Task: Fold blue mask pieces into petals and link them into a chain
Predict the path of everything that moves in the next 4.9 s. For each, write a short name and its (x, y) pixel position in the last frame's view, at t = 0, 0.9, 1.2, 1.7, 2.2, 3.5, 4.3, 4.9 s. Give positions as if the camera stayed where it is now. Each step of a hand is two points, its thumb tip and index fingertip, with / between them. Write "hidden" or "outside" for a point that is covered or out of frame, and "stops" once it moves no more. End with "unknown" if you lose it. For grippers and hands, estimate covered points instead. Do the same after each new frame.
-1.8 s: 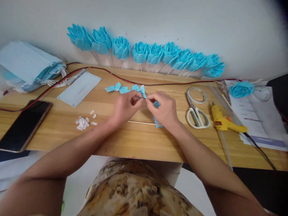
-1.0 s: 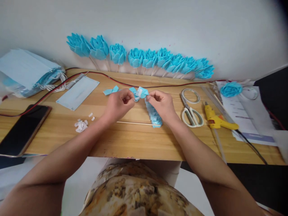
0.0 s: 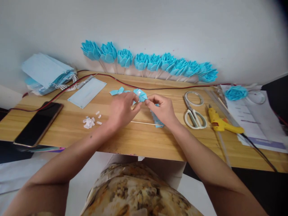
folded blue mask petal: (141, 95) (139, 98) (138, 98) (142, 95) (143, 107) (144, 100) (143, 103) (142, 103)
left hand: (140, 103)/(137, 103) (95, 112)/(93, 110) (126, 101)/(128, 100) (141, 93)/(137, 98) (142, 104)/(139, 108) (140, 100)/(142, 103) stops

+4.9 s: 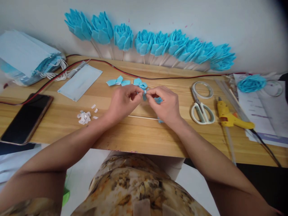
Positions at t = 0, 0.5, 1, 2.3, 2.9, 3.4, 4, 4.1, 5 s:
left hand: (140, 94)/(143, 97) (142, 91)/(142, 96) (143, 92)/(141, 96) (143, 93)/(139, 96) (139, 84)/(137, 93) (142, 92)/(145, 93) (142, 93)/(143, 95) stops
right hand: (148, 95)/(145, 99) (148, 95)/(146, 97) (149, 92)/(148, 96) (151, 93)/(149, 97) (152, 91)/(152, 95) (150, 93)/(148, 94) (149, 95)/(145, 98) stops

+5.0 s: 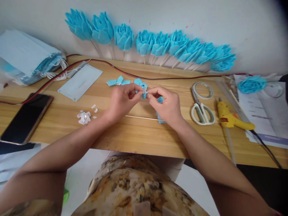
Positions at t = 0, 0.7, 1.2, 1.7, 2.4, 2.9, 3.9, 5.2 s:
folded blue mask petal: (144, 94) (143, 92) (142, 93) (142, 99) (150, 74) (156, 76) (161, 85) (162, 86)
chain of blue petals: (161, 113) (161, 113) (161, 113) (161, 113) (161, 113) (161, 108) (162, 105) (163, 106)
left hand: (141, 93)/(142, 95) (84, 102)/(87, 103) (84, 106)/(86, 106) unknown
right hand: (149, 96)/(146, 98) (149, 93)/(148, 95) (148, 94)/(147, 95) (148, 97)/(146, 100) (165, 88)/(161, 89) (160, 95)/(160, 96) (166, 92)/(165, 93) (168, 91)/(167, 92)

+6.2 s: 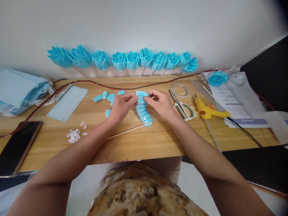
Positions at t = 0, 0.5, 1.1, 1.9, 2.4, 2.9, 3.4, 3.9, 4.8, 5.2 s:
folded blue mask petal: (142, 94) (143, 96) (141, 94) (141, 92) (142, 100) (139, 107) (139, 107) (139, 107) hidden hidden
chain of blue petals: (144, 112) (144, 112) (143, 110) (143, 109) (146, 119) (142, 125) stops
wooden skewer: (129, 131) (129, 131) (129, 131) (134, 126) (134, 137) (125, 141) stops
folded blue mask petal: (104, 95) (104, 95) (104, 95) (104, 95) (104, 95) (104, 95) (104, 94) (109, 93) (131, 97) (129, 102)
left hand: (139, 96)/(139, 100) (140, 99)/(139, 103) (138, 96)/(138, 100) (131, 127)/(130, 129) (128, 136)/(129, 139) (105, 119)/(106, 122) (105, 98)/(103, 93) (104, 94)/(104, 96) (129, 96)/(127, 102) (127, 105)/(122, 110)
right hand: (144, 98)/(144, 98) (143, 98)/(147, 102) (145, 97)/(146, 99) (146, 95)/(146, 98) (148, 102)/(148, 105) (151, 97)/(145, 93) (148, 99)/(142, 96) (148, 99)/(141, 97) (132, 97)/(136, 101) (134, 100)/(136, 105)

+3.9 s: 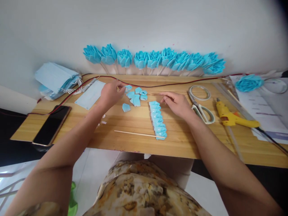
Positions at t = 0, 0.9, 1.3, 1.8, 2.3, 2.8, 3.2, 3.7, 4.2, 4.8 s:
folded blue mask petal: (128, 88) (150, 93) (148, 97) (148, 98) (147, 98) (149, 95) stops
left hand: (124, 89)/(123, 91) (149, 91)/(145, 97) (146, 100)/(140, 104) (146, 98)/(140, 105) (144, 96)/(140, 102) (146, 99)/(148, 102) (145, 100)/(146, 101) (144, 101)/(146, 103) (144, 101)/(146, 104) (144, 95)/(144, 101)
right hand: (164, 97)/(158, 95) (151, 93)/(154, 97) (153, 96)/(153, 101) (152, 97)/(153, 103) (151, 100)/(152, 103) (152, 98)/(151, 101) (151, 101)/(149, 102) (150, 102)/(149, 104) (150, 103)/(149, 104) (151, 101)/(151, 103)

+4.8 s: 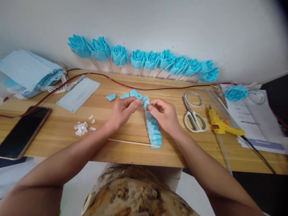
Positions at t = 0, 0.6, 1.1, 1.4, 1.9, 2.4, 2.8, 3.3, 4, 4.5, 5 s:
left hand: (140, 101)/(140, 107) (144, 106)/(138, 109) (143, 108)/(138, 111) (144, 107)/(137, 110) (142, 107)/(144, 109) (141, 107)/(143, 108) (140, 107)/(142, 109) (139, 107)/(142, 109) (144, 108)/(138, 110) stops

